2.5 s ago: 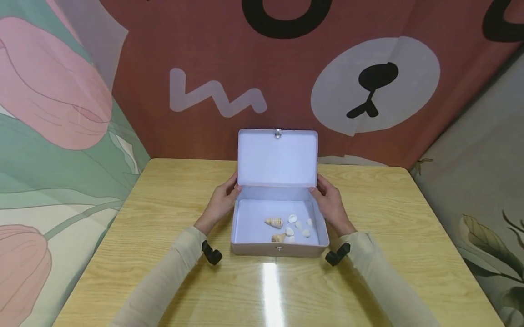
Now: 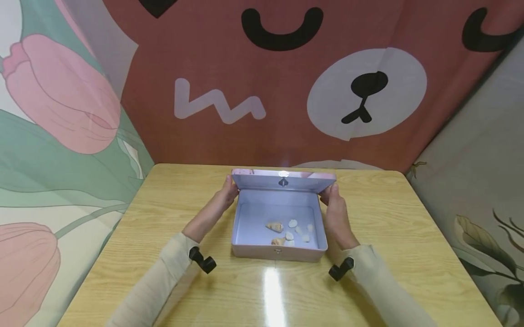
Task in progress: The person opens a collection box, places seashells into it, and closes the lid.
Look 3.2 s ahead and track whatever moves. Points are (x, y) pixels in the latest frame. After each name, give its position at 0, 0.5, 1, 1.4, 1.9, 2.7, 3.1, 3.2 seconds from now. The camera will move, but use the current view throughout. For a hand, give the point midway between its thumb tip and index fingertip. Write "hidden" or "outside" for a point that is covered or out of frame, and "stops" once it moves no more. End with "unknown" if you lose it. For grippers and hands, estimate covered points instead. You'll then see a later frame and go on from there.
right hand: (328, 185) (326, 182) (325, 184) (328, 186) (329, 189) (325, 199) (323, 211) (324, 216)

